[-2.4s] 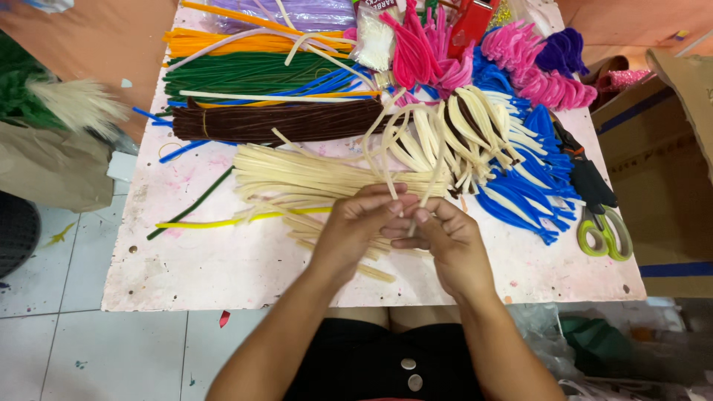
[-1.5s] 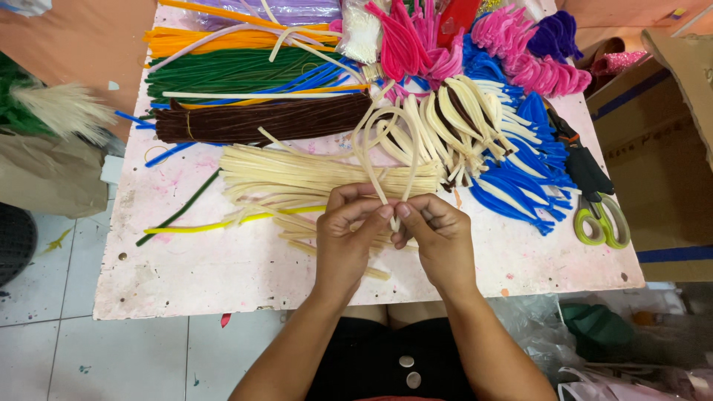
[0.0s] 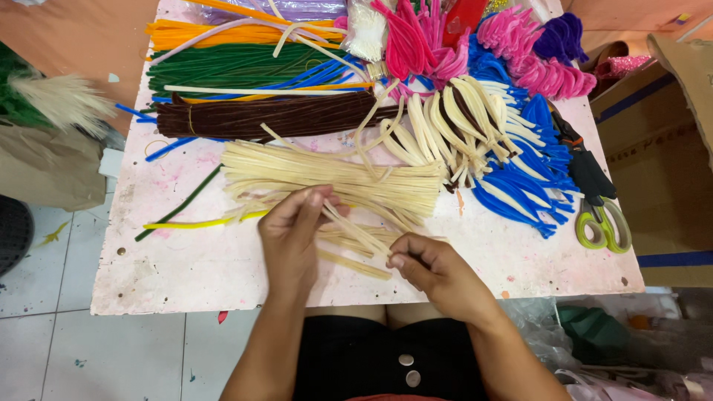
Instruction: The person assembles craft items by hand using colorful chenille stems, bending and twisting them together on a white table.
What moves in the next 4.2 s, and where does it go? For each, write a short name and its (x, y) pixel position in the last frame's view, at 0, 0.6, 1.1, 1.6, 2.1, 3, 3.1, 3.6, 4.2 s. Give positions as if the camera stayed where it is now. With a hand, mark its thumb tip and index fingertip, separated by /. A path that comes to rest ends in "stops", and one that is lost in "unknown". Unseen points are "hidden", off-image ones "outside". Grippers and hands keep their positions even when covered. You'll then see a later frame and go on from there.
cream chenille stem: hidden hidden hidden hidden hidden (352, 155) (347, 152) (367, 166) (387, 146)
left hand: (316, 195)/(325, 185) (317, 237)/(318, 230) (299, 211)/(302, 202) (310, 208)/(313, 191) (310, 166)/(302, 162) (289, 158)/(299, 149) (303, 148)/(307, 138) (284, 156)/(290, 151) (380, 186)/(382, 155)
right hand: (396, 256)/(389, 265) (406, 233)/(402, 226) (405, 245)/(400, 237) (404, 221)/(406, 216) (399, 207)/(408, 182) (413, 158)/(409, 141) (370, 190)/(374, 150) (442, 180)/(437, 171) (402, 202)/(385, 202)

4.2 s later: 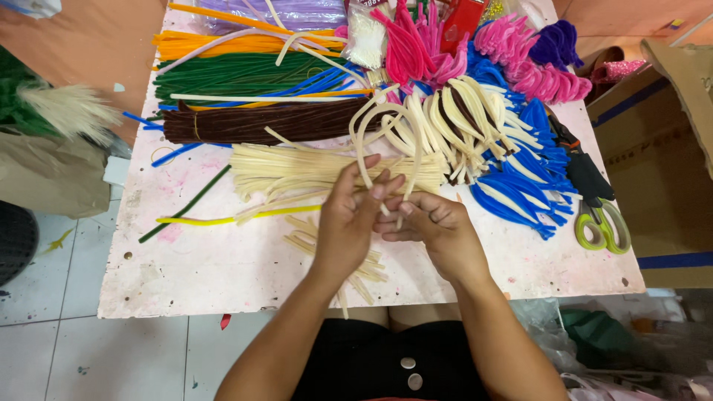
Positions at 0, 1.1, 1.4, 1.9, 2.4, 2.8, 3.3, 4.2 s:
cream chenille stem: (387, 150) (354, 209) (352, 212) (359, 227) (354, 222) (373, 248) stops
left hand: (380, 189)/(382, 160) (313, 154)/(356, 148) (323, 174)/(350, 156) (315, 172)/(329, 160) (297, 181)/(312, 182) (282, 124)/(281, 115) (292, 135)/(289, 127) (291, 136)/(290, 124)
right hand: (402, 205)/(385, 205) (380, 256)/(378, 275) (385, 249)/(382, 266) (384, 257)/(381, 273) (398, 248)/(394, 256) (377, 153)/(376, 149) (338, 124)/(339, 113) (360, 123)/(359, 111)

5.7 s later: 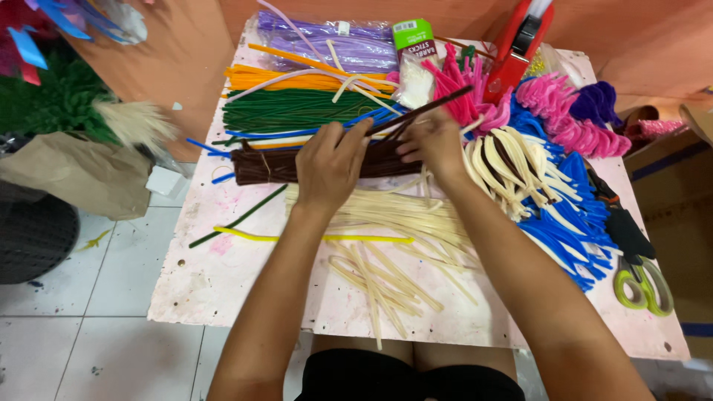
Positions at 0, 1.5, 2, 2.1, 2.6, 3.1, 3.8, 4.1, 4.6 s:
dark brown chenille stem: (414, 114) (399, 159) (399, 168) (401, 171) (400, 209) (397, 228) (424, 240) (428, 240) (422, 249)
left hand: (367, 139)/(371, 123) (382, 133)/(397, 150) (373, 143)/(394, 158) (377, 147)/(393, 159) (347, 156)/(379, 151) (378, 182)/(412, 171) (378, 243)/(382, 236) (374, 261)/(382, 253) (401, 283)/(408, 269)
right hand: (410, 126)/(410, 125) (416, 206)/(402, 209) (397, 219)/(391, 223) (398, 222)/(393, 227) (413, 266)/(405, 273) (407, 278)/(398, 287) (474, 243)/(467, 239) (468, 240)/(464, 240) (446, 232)/(448, 227)

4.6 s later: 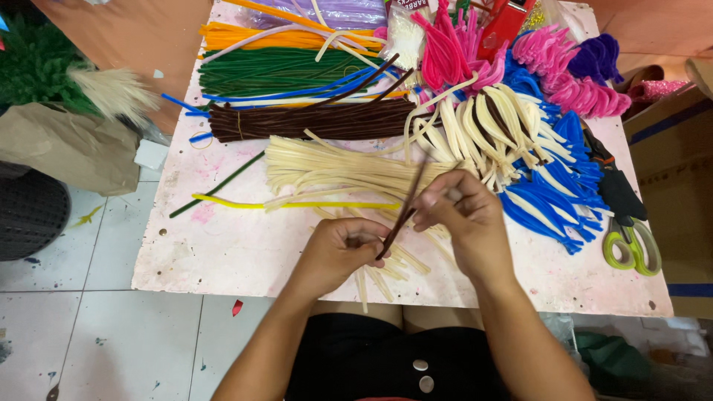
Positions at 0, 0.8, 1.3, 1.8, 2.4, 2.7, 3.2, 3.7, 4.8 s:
dark brown chenille stem: (403, 214) (390, 209) (305, 212) (362, 218) (381, 214) (395, 219) (424, 225) (435, 228) (398, 225)
folded cream chenille stem: hidden hidden (365, 236) (388, 226) (430, 203) (503, 243) (467, 237) (450, 233) (405, 292)
left hand: (383, 249)/(391, 235) (385, 218)/(387, 211) (303, 221)/(296, 211) (386, 225)/(380, 216) (381, 217)/(384, 211) (402, 222)/(403, 221) (413, 237)/(406, 232) (444, 240)/(433, 238) (396, 236)/(399, 233)
right hand: (427, 195)/(429, 190) (405, 214)/(404, 221) (358, 222)/(358, 213) (386, 207)/(382, 202) (463, 182)/(459, 181) (561, 267)/(557, 263) (517, 249)/(512, 242) (456, 237)/(460, 234) (408, 246)/(396, 235)

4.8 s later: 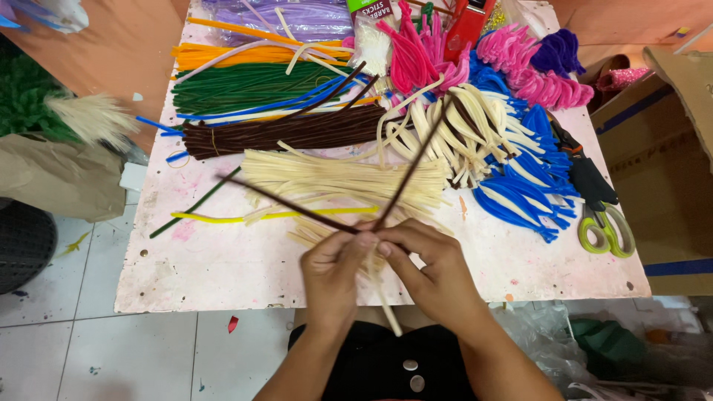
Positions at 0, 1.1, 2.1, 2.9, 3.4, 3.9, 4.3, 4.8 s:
dark brown chenille stem: (370, 226) (371, 228) (434, 213) (440, 210) (407, 232) (443, 191) (446, 183) (426, 181)
folded cream chenille stem: (381, 292) (391, 281) (389, 255) (383, 282) (379, 300) (396, 290) (385, 306) (378, 324)
folded cream chenille stem: hidden (381, 218) (503, 227) (417, 243) (411, 308) (405, 295) (415, 317) (392, 329)
left hand: (370, 237)/(373, 234) (371, 233)/(375, 227) (410, 253)/(384, 212) (417, 255)/(380, 196) (416, 255)/(362, 185) (420, 254)/(380, 209) (400, 258)/(419, 259) (403, 275)/(429, 285)
right hand: (379, 246)/(368, 236) (396, 222)/(387, 220) (615, 217)/(604, 218) (416, 244)/(419, 237) (424, 259)/(408, 250) (410, 237)/(415, 253) (411, 238)/(417, 255) (409, 254)/(405, 261)

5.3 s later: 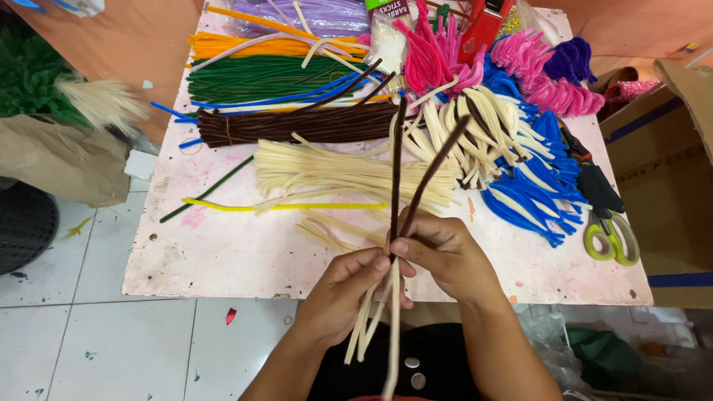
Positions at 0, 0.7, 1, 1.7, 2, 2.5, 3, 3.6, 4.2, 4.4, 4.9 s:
dark brown chenille stem: (412, 180) (304, 175) (278, 165) (393, 154) (450, 167) (474, 166) (515, 171) (522, 173) (539, 206) (542, 208) (518, 186)
folded cream chenille stem: (364, 317) (304, 304) (312, 299) (375, 271) (382, 275) hidden hidden hidden hidden hidden hidden
folded cream chenille stem: (393, 325) (309, 307) (318, 303) hidden hidden hidden hidden hidden hidden hidden hidden
folded cream chenille stem: hidden (349, 250) (351, 214) (410, 252) (416, 238) (470, 227) (554, 204) (584, 196) (512, 216) (496, 222) (460, 242)
left hand: (389, 262)/(408, 273) (284, 231)/(298, 246) (290, 226)/(305, 225) (391, 222)/(405, 224) (401, 229)/(416, 232) (409, 226)/(419, 232) (446, 231)/(455, 223) (444, 229)/(455, 225) (450, 238)/(454, 242) (454, 243)/(457, 241) (472, 253)/(468, 259)
right hand: (393, 247)/(391, 255) (334, 229)/(334, 222) (354, 217)/(355, 215) (409, 230)/(405, 231) (433, 229)/(430, 220) (512, 194)/(512, 189) (667, 192)/(658, 197) (690, 194)/(692, 198) (607, 186)/(610, 188) (570, 193)/(582, 190) (489, 230)/(493, 226)

